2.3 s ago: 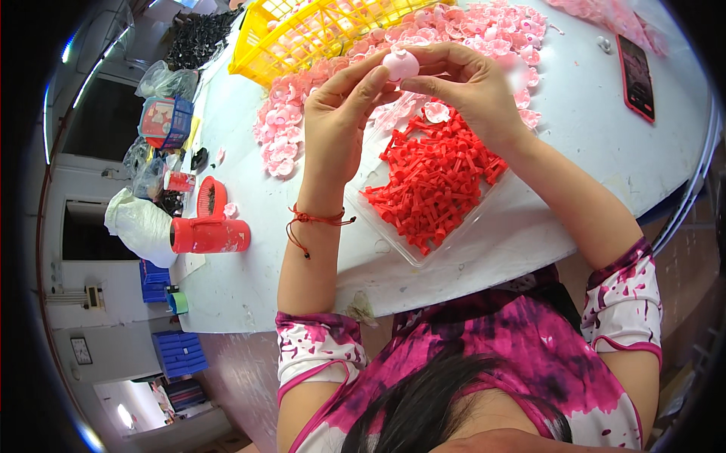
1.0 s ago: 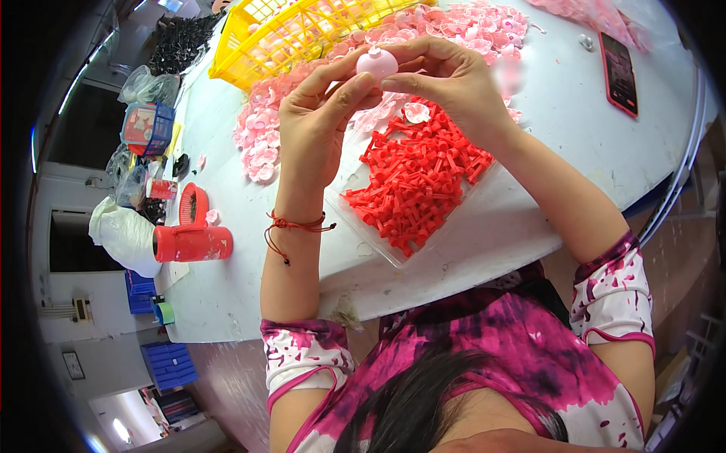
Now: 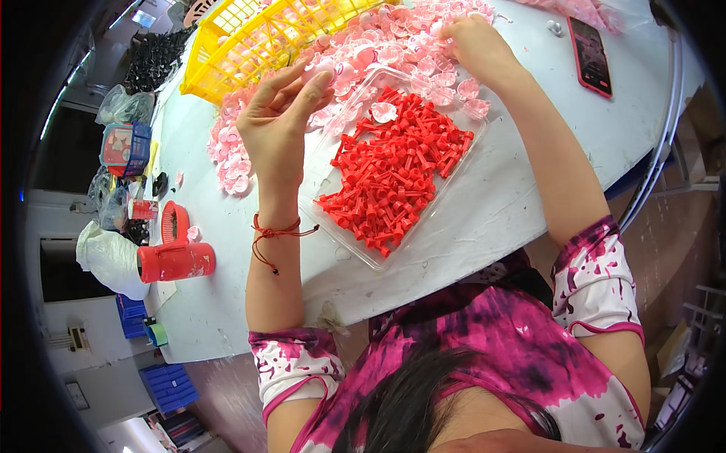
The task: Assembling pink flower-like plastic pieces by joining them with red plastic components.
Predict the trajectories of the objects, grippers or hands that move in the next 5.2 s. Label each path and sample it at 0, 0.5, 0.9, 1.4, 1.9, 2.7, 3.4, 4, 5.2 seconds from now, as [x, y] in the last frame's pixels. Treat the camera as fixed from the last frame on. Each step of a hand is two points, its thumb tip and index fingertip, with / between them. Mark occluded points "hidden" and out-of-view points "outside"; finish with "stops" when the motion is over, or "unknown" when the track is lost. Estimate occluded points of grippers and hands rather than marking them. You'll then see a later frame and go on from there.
pink plastic half shell: hidden [355, 66] [342, 77] [340, 74] [345, 83] [344, 72] [351, 86] [325, 72] [332, 82]
left hand: [318, 82]/[307, 62] [316, 83]/[316, 67] [322, 85]/[317, 68] [326, 86]/[323, 70] [350, 103]/[337, 72] [331, 94]/[323, 69] [337, 107]/[340, 60] [319, 80]/[318, 58] [319, 88]/[319, 73]
right hand: [447, 45]/[442, 31] [368, 59]/[351, 52] [351, 77]/[335, 62] [358, 85]/[333, 66] [356, 79]/[345, 71] [359, 79]/[338, 56] [360, 77]/[352, 75] [407, 121]/[397, 118] [368, 86]/[359, 77]

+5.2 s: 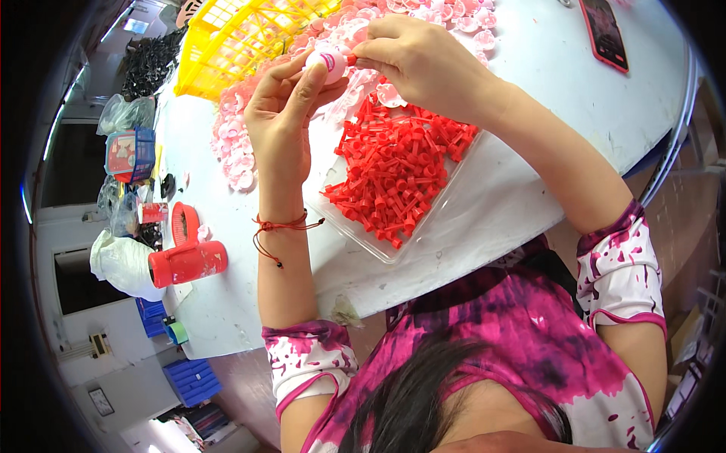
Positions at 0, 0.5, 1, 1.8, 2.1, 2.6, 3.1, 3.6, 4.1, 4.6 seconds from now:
pink plastic half shell: [322, 68] [327, 65] [322, 68] [317, 76] [331, 73] [331, 71] [334, 71] [334, 72] [336, 75] [324, 52]
pink plastic half shell: [330, 62] [335, 62] [330, 66] [324, 72] [334, 63] [330, 60] [335, 60] [336, 61] [342, 69] [332, 47]
red plastic pin: [352, 59] [356, 58] [350, 66] [345, 80] [352, 68] [352, 62] [355, 66] [358, 67] [359, 63] [353, 43]
left hand: [317, 70]/[316, 54] [320, 75]/[315, 53] [314, 76]/[314, 53] [302, 78]/[311, 57] [315, 68]/[320, 61] [307, 67]/[318, 58] [308, 70]/[321, 56] [310, 74]/[319, 56] [327, 85]/[325, 61] [312, 70]/[316, 52]
right hand: [371, 63]/[360, 54] [374, 69]/[366, 62] [362, 73]/[359, 78] [353, 78]/[349, 97] [359, 75]/[361, 67] [368, 70]/[369, 69] [365, 71]/[368, 74] [366, 73]/[368, 74] [382, 69]/[374, 63] [373, 56]/[371, 50]

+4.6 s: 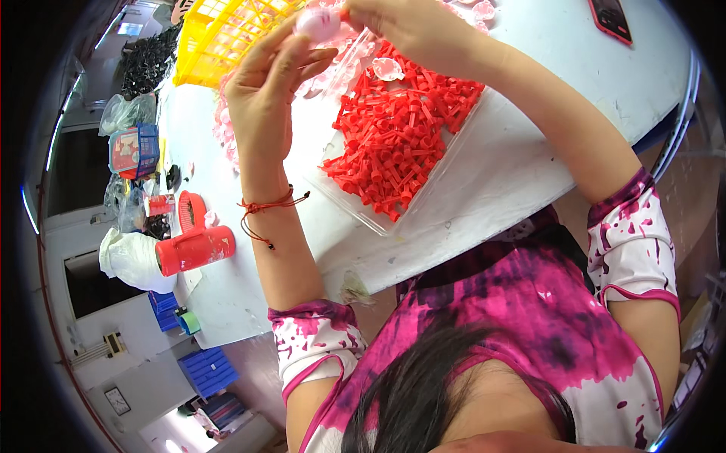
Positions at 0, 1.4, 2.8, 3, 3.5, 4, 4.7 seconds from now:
pink plastic half shell: [315, 26] [316, 51] [320, 58] [320, 62] [311, 65] [307, 74] [301, 78]
pink plastic half shell: [323, 20] [322, 43] [326, 53] [325, 57] [318, 61] [313, 76] [309, 79]
red plastic pin: [345, 16] [344, 45] [345, 45] [342, 50] [337, 53] [331, 63] [326, 67]
left hand: [304, 44]/[308, 27] [354, 119]/[353, 124] [389, 145]/[391, 138] [369, 125]/[371, 119] [344, 165]/[347, 158] [342, 180]/[350, 172] [336, 179]/[337, 170]
right hand: [367, 27]/[364, 22] [354, 47]/[344, 56] [356, 52]/[350, 57] [355, 54]/[348, 57] [351, 54]/[345, 53] [348, 63]/[341, 61] [342, 65]/[338, 65]

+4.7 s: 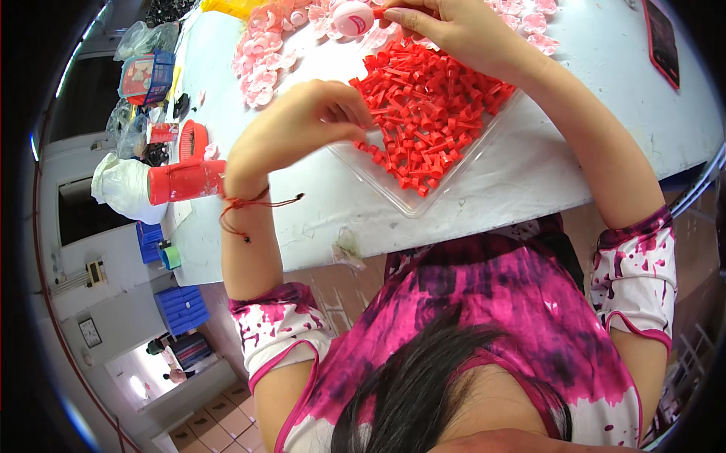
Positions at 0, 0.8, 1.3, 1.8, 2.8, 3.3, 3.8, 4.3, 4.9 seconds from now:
pink plastic half shell: [349, 18] [350, 14] [354, 4] [348, 11] outside hidden hidden hidden hidden
pink plastic half shell: [357, 22] [356, 5] outside [356, 3] outside hidden hidden hidden hidden
small red plastic cap: hidden [327, 7] outside [327, 1] outside hidden hidden hidden hidden
pink plastic half shell: hidden hidden hidden hidden hidden hidden hidden [356, 15] outside
left hand: [361, 131]/[364, 121] [328, 17]/[320, 2] [373, 24]/outside [323, 13]/outside [355, 14]/outside unknown
right hand: [398, 15]/[392, 15] [390, 22]/[378, 38] [399, 16]/[390, 18] [394, 22]/[383, 24] [382, 11]/[370, 37] [409, 4]/[384, 26] [399, 23]/[385, 34] [394, 5]/outside outside

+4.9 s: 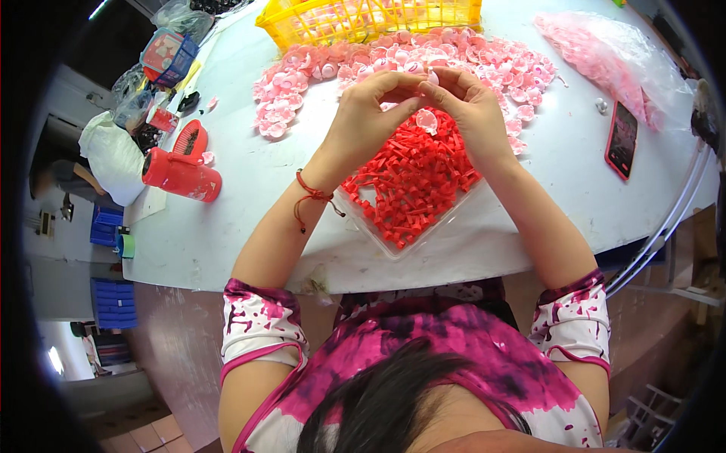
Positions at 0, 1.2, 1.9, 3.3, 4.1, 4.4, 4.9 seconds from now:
pink plastic half shell: [431, 79] [420, 85] [418, 78] [421, 90] [426, 90] [420, 92] hidden
pink plastic half shell: hidden [360, 90] [400, 79] [407, 89] [411, 89] [410, 92] [395, 82]
left hand: [418, 102]/[423, 85] [358, 97]/[359, 88] [397, 89]/[401, 63] [398, 90]/[403, 81] [407, 88]/[414, 83] [421, 100]/[417, 83] [400, 89]/[395, 72]
right hand: [428, 85]/[428, 70] [427, 90]/[418, 81] [423, 89]/[416, 71] [420, 108]/[422, 76] [420, 105]/[428, 82] [417, 109]/[427, 84] [493, 98]/[487, 93]

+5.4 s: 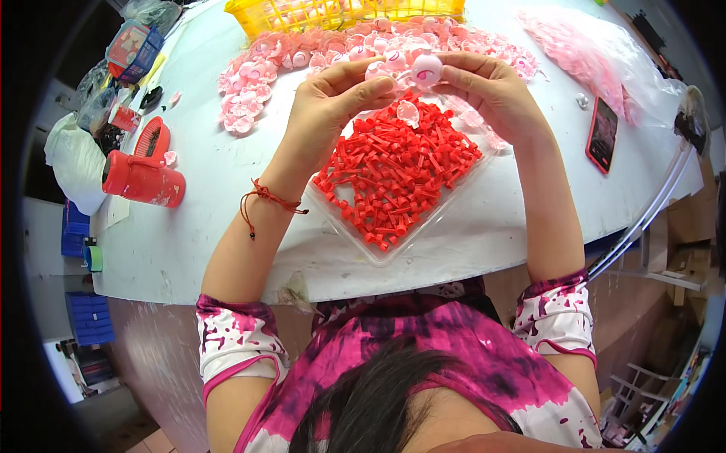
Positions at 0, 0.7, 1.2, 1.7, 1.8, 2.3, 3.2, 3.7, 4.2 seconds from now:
pink plastic half shell: [380, 75] [382, 86] [381, 92] [379, 80] [379, 81] [384, 83] [373, 80] [377, 83] [377, 93]
pink plastic half shell: [427, 70] [396, 80] [407, 81] [397, 81] [399, 81] [396, 84] [383, 79] [383, 77] [385, 85]
red plastic pin: hidden hidden hidden hidden hidden hidden [407, 127] [401, 90] [401, 93]
left hand: [377, 81]/[381, 65] [366, 69]/[389, 76] [360, 74]/[388, 82] [385, 100]/[387, 60] [385, 101]/[386, 62] [392, 102]/[387, 57] [376, 89]/[380, 62] [375, 93]/[375, 63] [367, 110]/[372, 75]
right hand: [447, 66]/[431, 61] [420, 93]/[396, 75] [417, 98]/[404, 66] [408, 93]/[400, 61] [407, 92]/[401, 64] [410, 82]/[396, 76] [414, 135]/[415, 126] [415, 95]/[408, 87] [416, 99]/[406, 90]

